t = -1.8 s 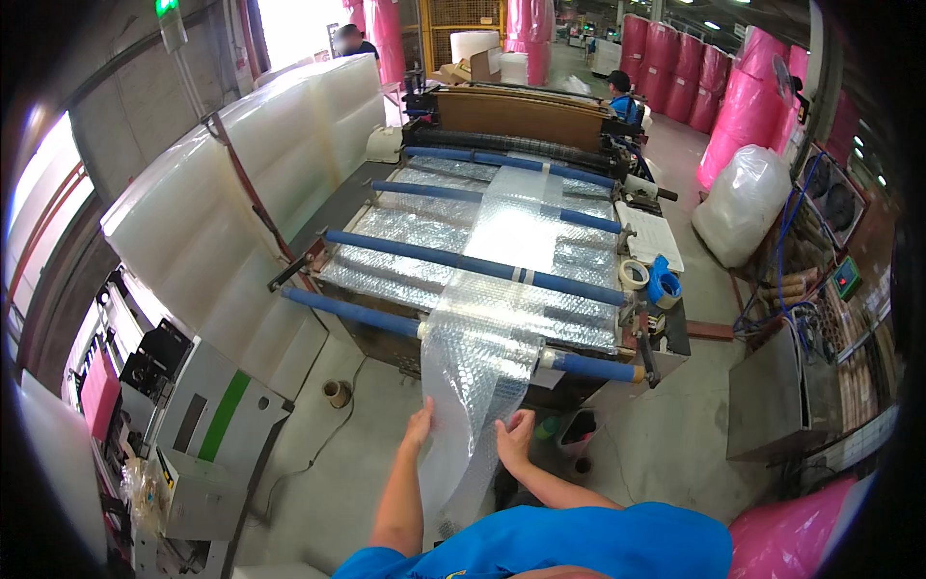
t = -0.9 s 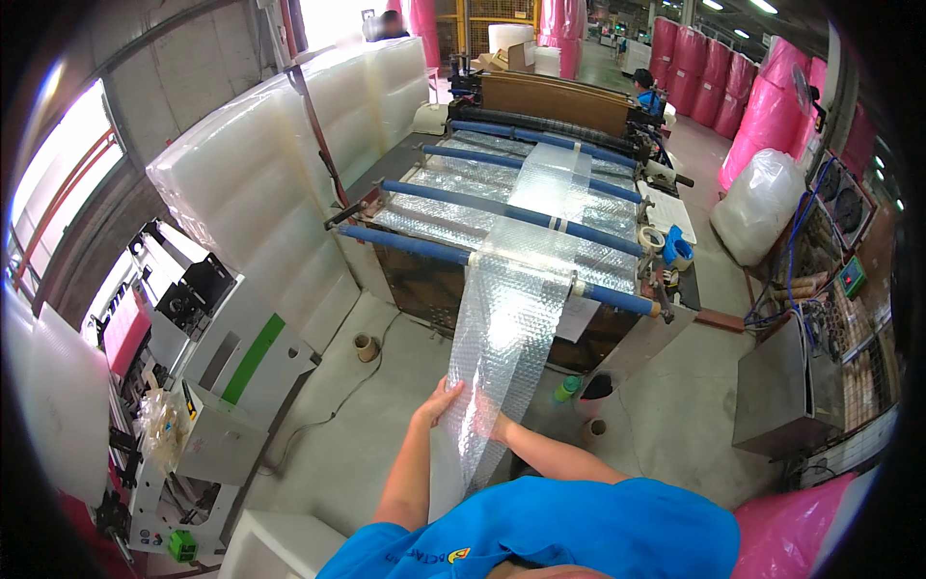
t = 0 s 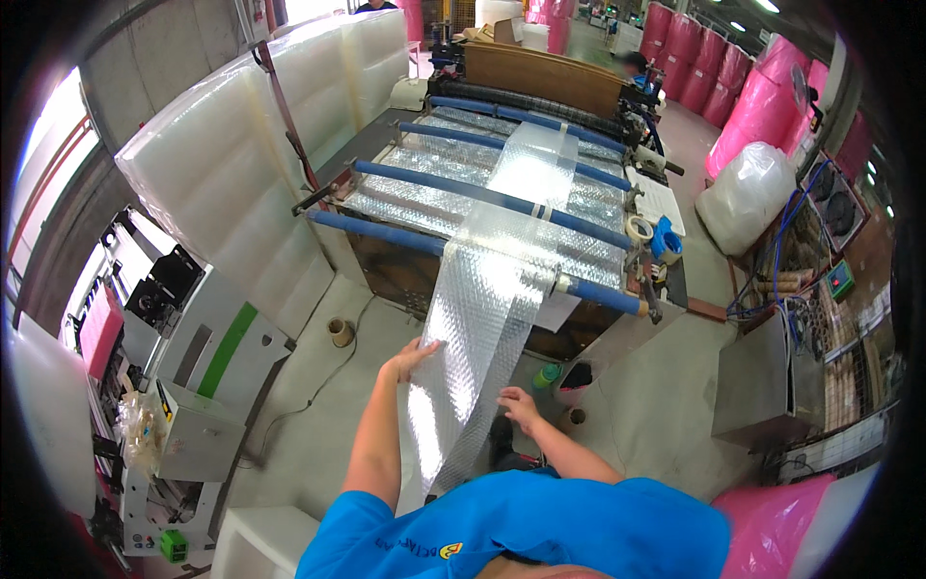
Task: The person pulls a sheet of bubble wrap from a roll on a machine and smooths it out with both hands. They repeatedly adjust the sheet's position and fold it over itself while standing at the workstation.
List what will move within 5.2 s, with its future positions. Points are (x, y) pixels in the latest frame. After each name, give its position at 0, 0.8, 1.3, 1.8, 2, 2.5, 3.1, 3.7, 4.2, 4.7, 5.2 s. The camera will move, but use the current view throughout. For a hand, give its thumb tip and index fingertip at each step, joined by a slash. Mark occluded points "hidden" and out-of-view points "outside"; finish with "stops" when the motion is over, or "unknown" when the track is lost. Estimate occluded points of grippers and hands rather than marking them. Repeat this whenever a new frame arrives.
long clear bubble wrap sheet: (485, 311) (490, 285) (494, 298) (488, 305) (491, 308) (490, 303) (491, 300) (490, 281) (491, 285) (488, 311) (482, 321)
left hand: (442, 343)/(428, 341) (457, 287)/(443, 292) (447, 319)/(433, 317) (440, 324)/(426, 318) (432, 326)/(416, 322) (442, 363)/(429, 356) (448, 367)/(437, 357) (459, 296)/(435, 292) (464, 301)/(448, 297) (454, 343)/(430, 342) (438, 385)/(413, 376)
right hand: (501, 396)/(503, 389) (522, 318)/(519, 323) (515, 348)/(512, 355) (513, 348)/(509, 355) (514, 348)/(509, 354) (507, 360)/(505, 366) (506, 368)/(508, 369) (517, 325)/(512, 325) (500, 360)/(494, 365) (509, 363)/(503, 367) (496, 393)/(492, 399)

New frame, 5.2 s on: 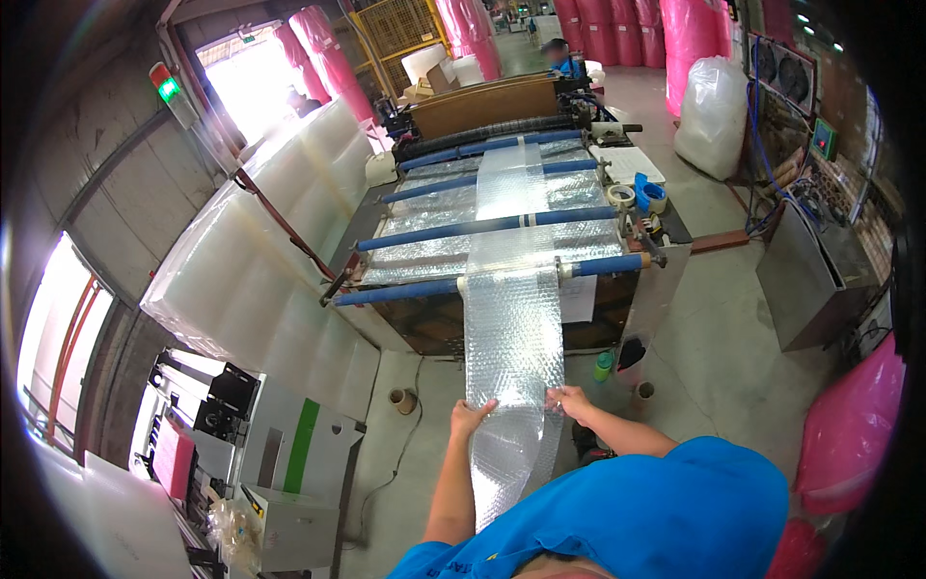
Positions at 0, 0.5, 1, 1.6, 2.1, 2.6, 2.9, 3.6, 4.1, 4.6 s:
long clear bubble wrap sheet: (514, 333) (511, 320) (511, 315) (510, 302) (512, 323) (507, 333) (507, 328) (511, 320) (511, 312) (509, 302)
left hand: (496, 403)/(473, 405) (499, 410)/(478, 417) (499, 399)/(485, 409) (493, 337)/(477, 344) (496, 386)/(479, 390) (462, 389)/(454, 396) (459, 389)/(456, 395) (475, 397)/(475, 409) (476, 358)/(478, 372) (477, 327)/(473, 346)
right hand: (550, 391)/(549, 398) (548, 399)/(551, 402) (550, 388)/(554, 390) (546, 313)/(544, 319) (547, 396)/(546, 402) (544, 393)/(544, 403) (546, 391)/(548, 401) (551, 399)/(553, 406) (551, 363)/(554, 368) (547, 309)/(544, 313)

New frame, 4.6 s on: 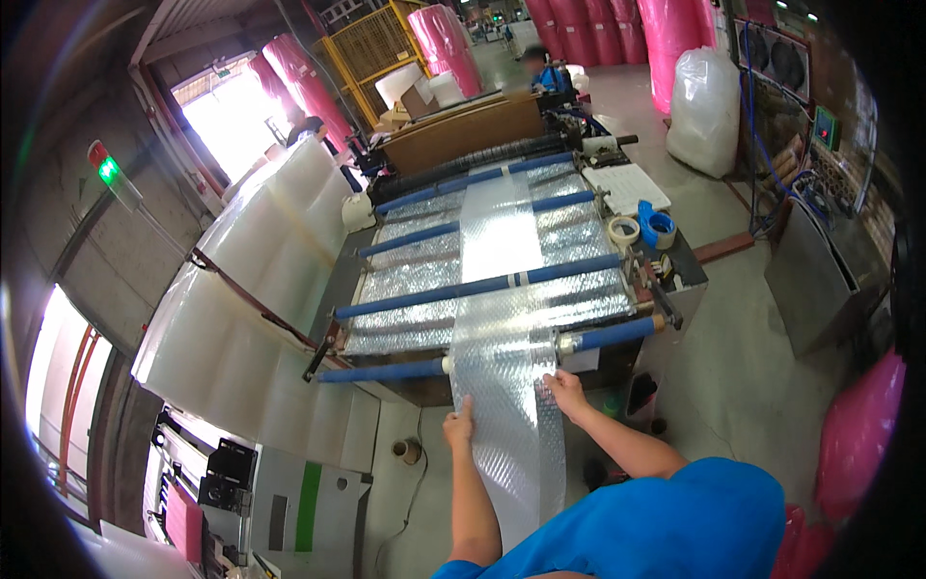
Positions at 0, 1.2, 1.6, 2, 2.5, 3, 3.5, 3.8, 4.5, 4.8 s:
long clear bubble wrap sheet: (503, 373) (508, 414) (510, 394) (510, 384) (512, 370) (508, 368) (514, 401) stops
left hand: (470, 403)/(468, 419) (471, 462)/(460, 466) (478, 456)/(476, 467) (488, 453)/(485, 464) (482, 406)/(480, 414) (488, 398)/(481, 397) (508, 466)/(493, 460) (499, 472)/(477, 469) (486, 481)/(476, 489) (487, 479)/(482, 488)
right hand: (546, 381)/(543, 385) (551, 460)/(551, 469) (553, 461)/(555, 461) (560, 460)/(563, 458) (557, 409)/(561, 409) (547, 422)/(546, 421) (546, 456)/(545, 458) (551, 449)/(550, 449) (554, 455)/(554, 456) (555, 457)/(553, 459)

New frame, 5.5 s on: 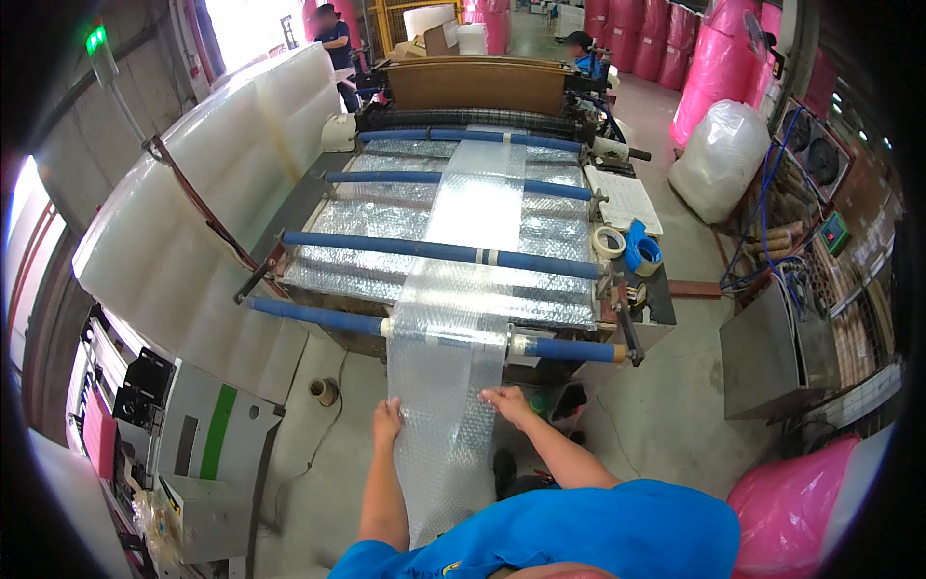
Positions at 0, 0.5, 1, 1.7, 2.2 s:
long clear bubble wrap sheet: (446, 362) (441, 365) (437, 386) (440, 388) (445, 370)
left hand: (396, 400)/(393, 411) (412, 399)/(390, 399) (377, 436)/(368, 440) (393, 441)/(382, 436) (415, 447)/(398, 441)
right hand: (486, 394)/(483, 397) (480, 418)/(476, 420) (474, 460)/(471, 465) (476, 463)/(474, 467) (475, 461)/(479, 462)

